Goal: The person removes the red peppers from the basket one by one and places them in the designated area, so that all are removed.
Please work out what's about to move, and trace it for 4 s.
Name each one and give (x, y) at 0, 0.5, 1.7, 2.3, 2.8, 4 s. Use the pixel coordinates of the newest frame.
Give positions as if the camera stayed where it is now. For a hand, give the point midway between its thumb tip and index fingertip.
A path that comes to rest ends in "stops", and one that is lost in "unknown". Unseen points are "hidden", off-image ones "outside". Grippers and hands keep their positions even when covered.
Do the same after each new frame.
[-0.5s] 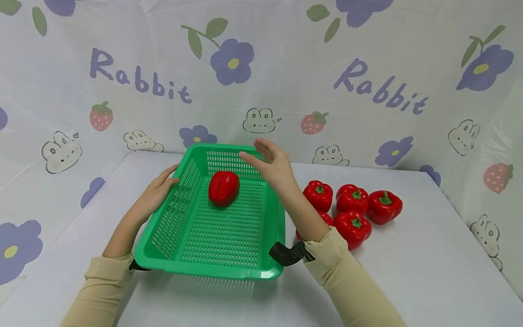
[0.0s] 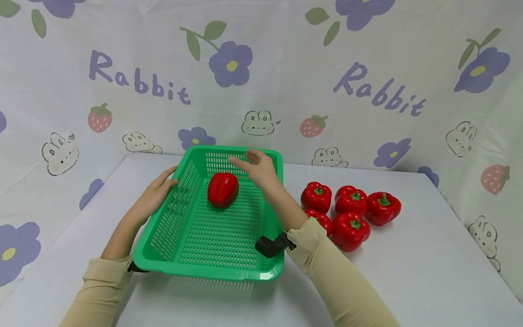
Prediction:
red bell pepper: (222, 190) (222, 190) (222, 190) (222, 191) (220, 191) (207, 174)
right hand: (245, 155) (242, 168) (240, 182) (237, 184) (234, 184) (225, 167)

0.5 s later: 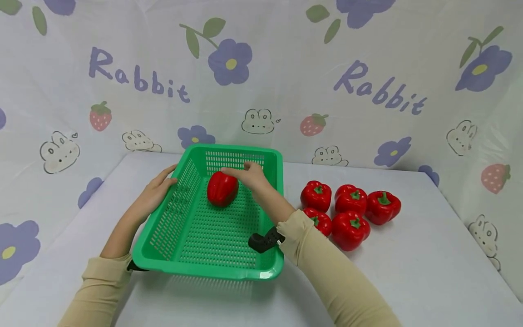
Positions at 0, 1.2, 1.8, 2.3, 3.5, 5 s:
red bell pepper: (222, 188) (222, 188) (222, 189) (219, 189) (207, 172) (276, 172)
right hand: (242, 166) (240, 180) (236, 183) (234, 182) (225, 165) (290, 167)

